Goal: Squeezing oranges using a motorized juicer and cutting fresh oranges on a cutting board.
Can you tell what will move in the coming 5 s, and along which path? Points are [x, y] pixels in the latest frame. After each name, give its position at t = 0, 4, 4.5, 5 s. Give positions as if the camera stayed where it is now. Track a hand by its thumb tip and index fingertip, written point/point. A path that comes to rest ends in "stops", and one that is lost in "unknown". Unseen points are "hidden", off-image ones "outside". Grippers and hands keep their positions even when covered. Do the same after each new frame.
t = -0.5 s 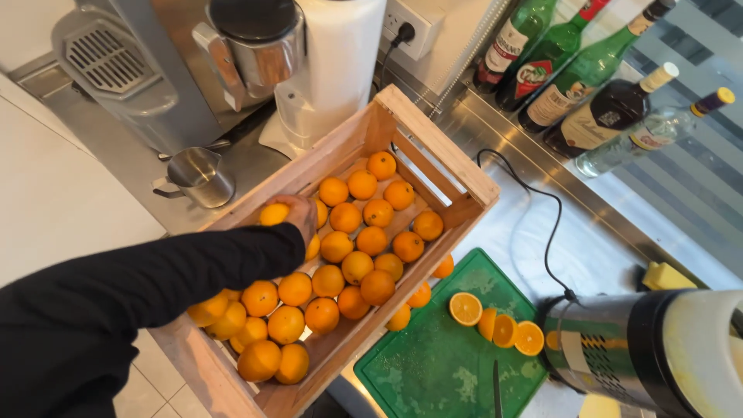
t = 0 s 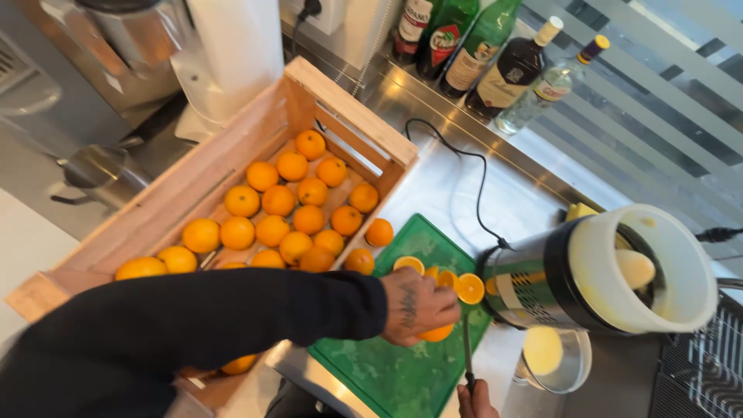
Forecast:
black-handled knife: [468, 354] hidden hidden [484, 373]
orange: [437, 330] [416, 312] stops
orange: hidden hidden [232, 337] [226, 360]
left hand: [412, 337]/[445, 310] [172, 360]/[202, 318] [213, 345]/[233, 334] [209, 367]/[226, 358]

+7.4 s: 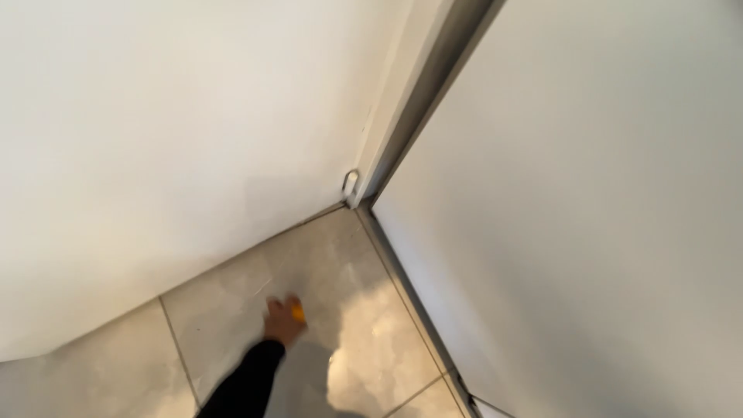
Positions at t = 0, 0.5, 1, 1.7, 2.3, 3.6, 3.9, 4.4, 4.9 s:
orange: [297, 312] outside outside outside outside outside outside stops

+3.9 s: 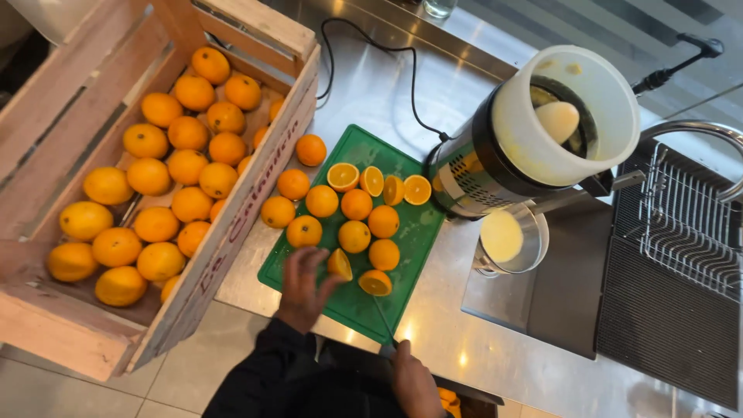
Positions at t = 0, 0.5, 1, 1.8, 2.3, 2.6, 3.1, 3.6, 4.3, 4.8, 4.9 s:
black-handled knife: [384, 322] [330, 325] [335, 277] [338, 276] [329, 295] [323, 273] [299, 254] [329, 298] [337, 304] [301, 282] [300, 281]
orange: [304, 232] [296, 235] [315, 268] [322, 261] [314, 235] stops
orange: [277, 211] [277, 211] [277, 211] [277, 211] [264, 205] [278, 250] [287, 261] [293, 254] [291, 264] stops
orange: [294, 185] [294, 185] [294, 185] [294, 185] [294, 185] [294, 185] [294, 185] [294, 185] [287, 207] [270, 271] [271, 269]
left hand: [333, 279]/[319, 252] [301, 256]/[292, 221] [331, 288]/[307, 246] [323, 281]/[310, 256] [273, 229]/[284, 200] [294, 272]/[277, 237] [295, 283]/[286, 257] [292, 254]/[279, 230] [301, 227]/[275, 198] [290, 289]/[265, 262] [287, 290]/[267, 263]
right hand: [395, 356]/[403, 356] [337, 337]/[343, 331] [346, 310]/[352, 308] [349, 313]/[353, 305] [346, 341]/[352, 319] [322, 310]/[337, 302] [306, 302]/[322, 281] [351, 327]/[353, 313] [351, 341]/[360, 334] [324, 318]/[328, 311] [325, 314]/[326, 307]

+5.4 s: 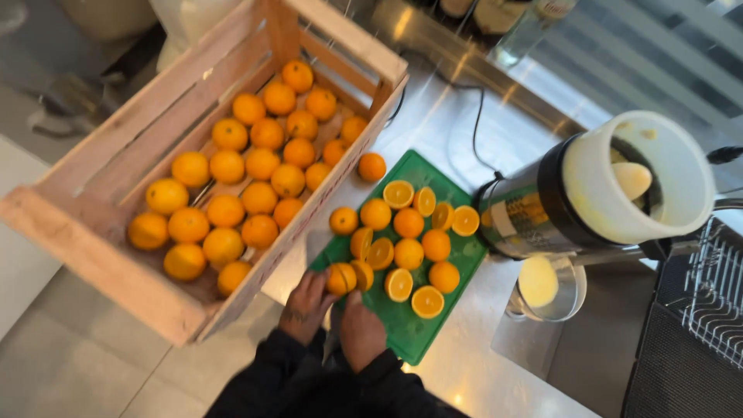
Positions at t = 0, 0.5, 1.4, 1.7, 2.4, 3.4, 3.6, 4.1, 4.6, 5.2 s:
black-handled knife: [347, 289] [386, 360] [422, 355] [406, 357] [410, 367] [479, 333] [458, 306] [490, 344] [492, 297] [450, 277]
orange: [409, 253] [409, 264] [399, 345] [397, 345] [407, 336] [409, 343] stops
orange: [443, 276] [443, 276] [443, 276] [443, 276] [443, 276] [450, 309] [450, 306] [441, 300] stops
orange: [435, 245] [435, 245] [435, 245] [435, 245] [435, 245] [435, 245] [435, 245] [435, 245] [450, 269] [465, 270]
left hand: [335, 304]/[329, 280] [391, 269]/[402, 253] [400, 368]/[388, 332] [399, 366]/[385, 328] [395, 348]/[393, 318] [436, 318]/[454, 300] [441, 312]/[460, 297] [428, 318]/[444, 290] [443, 287]/[460, 264] [437, 282]/[451, 263]
right hand: [355, 320]/[358, 315] [399, 402]/[411, 384] [429, 394]/[440, 395] [417, 398]/[425, 397] [428, 403]/[432, 397] [499, 355]/[497, 342] [472, 323]/[473, 317] [504, 362]/[503, 345] [515, 314]/[516, 307] [467, 286]/[467, 283]

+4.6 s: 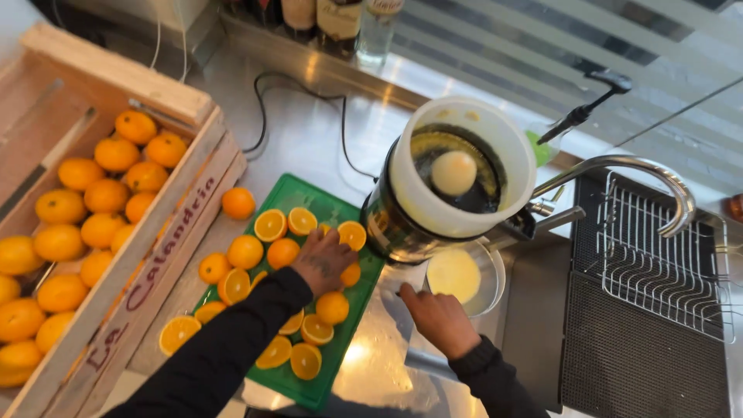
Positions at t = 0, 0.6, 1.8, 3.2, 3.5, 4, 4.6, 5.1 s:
black-handled knife: [389, 291] [357, 279] [394, 316] [345, 291] [338, 286] [343, 284] [373, 287] [407, 295]
orange: [282, 253] [282, 253] [282, 253] [282, 253] [282, 255] [282, 257] [282, 260] [352, 278]
orange: [238, 203] [238, 203] [265, 212] [311, 285] stops
orange: [347, 273] [349, 276] [322, 249] stops
left hand: [341, 293]/[354, 265] [338, 288]/[350, 265] [249, 230]/[260, 193] [302, 301]/[307, 270] [302, 298]/[309, 272] [308, 300]/[315, 276] [278, 270]/[283, 245] [358, 303]/[357, 255]
right hand: [414, 304]/[413, 296] [374, 283]/[375, 280] [415, 343]/[422, 334] [379, 301]/[366, 286] [369, 294]/[359, 283] [361, 291]/[361, 286] [405, 306]/[401, 291] [434, 324]/[440, 312]

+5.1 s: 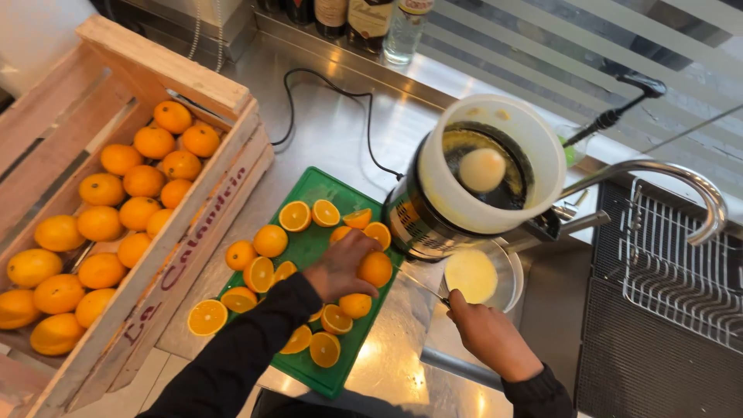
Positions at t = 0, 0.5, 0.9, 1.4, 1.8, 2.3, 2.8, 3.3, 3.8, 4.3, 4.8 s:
black-handled knife: [426, 289] [412, 299] [389, 287] [419, 316] [417, 308] [425, 299] [418, 299] [392, 288] [402, 340] [417, 370] [417, 370]
orange: [374, 269] [383, 288] [381, 287] [339, 249] [313, 238] stops
orange: [271, 240] [271, 240] [271, 240] [271, 240] [276, 239] [376, 263] [385, 282] [384, 281] [387, 282] [426, 309] [568, 260]
left hand: [379, 294]/[380, 247] [375, 302]/[384, 278] [371, 298]/[384, 278] [334, 272]/[332, 230] [275, 253]/[265, 221] [360, 275]/[386, 245] [370, 292]/[385, 272] [370, 282]/[379, 273] [377, 287]/[388, 264] [413, 307]/[422, 293] [402, 298]/[396, 267]
right hand: [452, 318]/[458, 307] [438, 315]/[431, 300] [410, 304]/[408, 294] [443, 342]/[449, 332] [440, 338]/[446, 328] [450, 333]/[459, 323] [440, 317]/[439, 308] [404, 299]/[408, 297] [401, 372]/[420, 356] [416, 317]/[432, 297] [591, 265]/[569, 247]

